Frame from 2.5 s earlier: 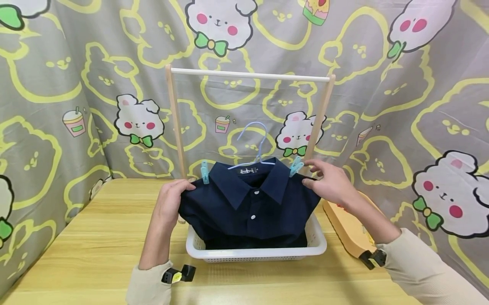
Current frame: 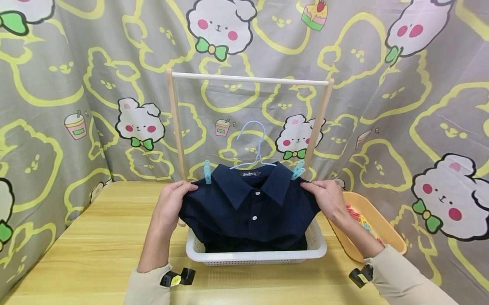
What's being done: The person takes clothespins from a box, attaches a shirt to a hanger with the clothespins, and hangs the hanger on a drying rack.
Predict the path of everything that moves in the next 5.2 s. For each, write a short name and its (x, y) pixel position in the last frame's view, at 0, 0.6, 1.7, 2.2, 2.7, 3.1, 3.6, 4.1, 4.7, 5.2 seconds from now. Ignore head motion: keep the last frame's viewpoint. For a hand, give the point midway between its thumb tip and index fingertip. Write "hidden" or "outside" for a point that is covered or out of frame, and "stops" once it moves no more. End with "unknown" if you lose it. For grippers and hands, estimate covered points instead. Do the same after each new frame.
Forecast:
navy shirt pinned to a blue hanger: (251, 210) (251, 209) (256, 209) (256, 208) (255, 207) (255, 207) (256, 207) (256, 208) (257, 204) (261, 196)
left hand: (195, 190) (187, 178) (173, 142) (173, 117) (179, 119) stops
right hand: (304, 186) (307, 182) (315, 182) (315, 182) (314, 181) (314, 181) (314, 183) (314, 182) (314, 183) (325, 176)

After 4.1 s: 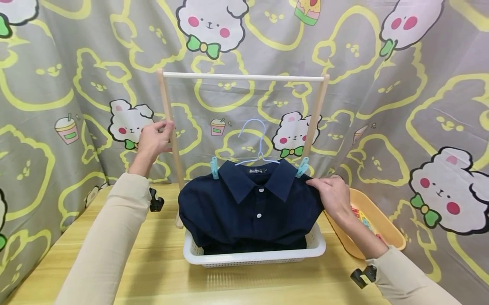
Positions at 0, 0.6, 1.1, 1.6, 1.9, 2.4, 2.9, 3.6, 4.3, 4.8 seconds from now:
navy shirt pinned to a blue hanger: (253, 208) (254, 204) (257, 196) (264, 186) (270, 181) (279, 177) (284, 176) (289, 177) (289, 181) (291, 183)
right hand: (311, 180) (311, 181) (321, 174) (334, 159) (342, 150) (352, 141) (359, 136) (362, 139) (364, 146) (361, 150)

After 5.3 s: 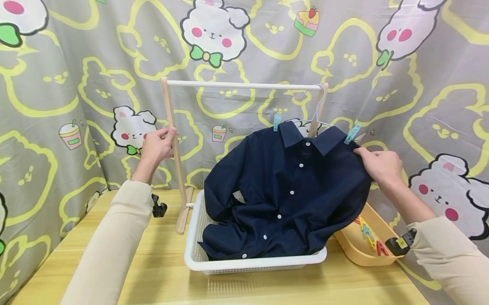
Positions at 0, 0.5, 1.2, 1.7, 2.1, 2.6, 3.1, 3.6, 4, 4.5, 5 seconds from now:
left hand: (175, 129) (175, 132) (183, 177) (201, 205) (203, 209) stops
right hand: (363, 154) (360, 156) (360, 156) (357, 160) (359, 160) (359, 161) (359, 161) (366, 150) (359, 148) (303, 165) (255, 193)

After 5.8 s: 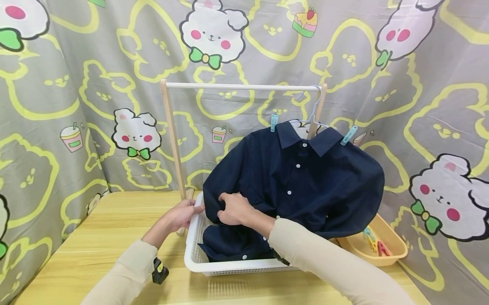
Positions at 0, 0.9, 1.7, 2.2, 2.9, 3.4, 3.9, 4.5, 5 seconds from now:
right hand: (219, 206) (226, 223) (253, 244) (253, 247) (249, 251) (244, 247) (242, 243) (246, 245) (248, 242)

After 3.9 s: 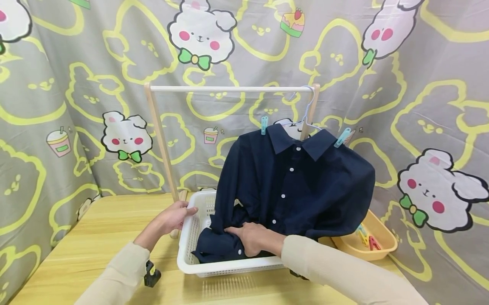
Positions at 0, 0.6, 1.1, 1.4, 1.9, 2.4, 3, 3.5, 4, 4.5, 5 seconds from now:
navy shirt pinned to a blue hanger: (287, 194) (288, 194) (289, 194) (289, 193) (289, 191) (290, 188) (293, 189) (291, 190) (290, 190) (292, 189) (295, 184)
right hand: (235, 244) (239, 245) (241, 242) (247, 236) (255, 219) (261, 200) (256, 206) (237, 196) (241, 207) (253, 193) (264, 175)

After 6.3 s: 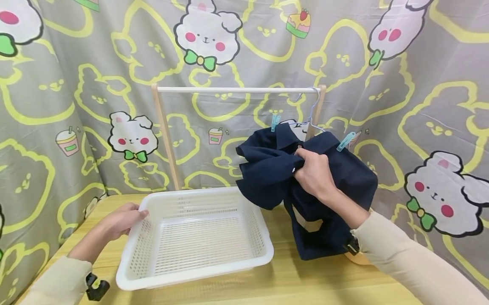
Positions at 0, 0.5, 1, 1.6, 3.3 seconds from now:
navy shirt pinned to a blue hanger: (309, 185) (309, 191) (311, 194) stops
white plastic basket: (196, 239) (180, 242) (179, 241) (187, 239) (201, 238)
left hand: (148, 216) (132, 220) (130, 219) (138, 216) (149, 203)
right hand: (295, 163) (298, 185) (300, 208) (291, 228) (293, 230)

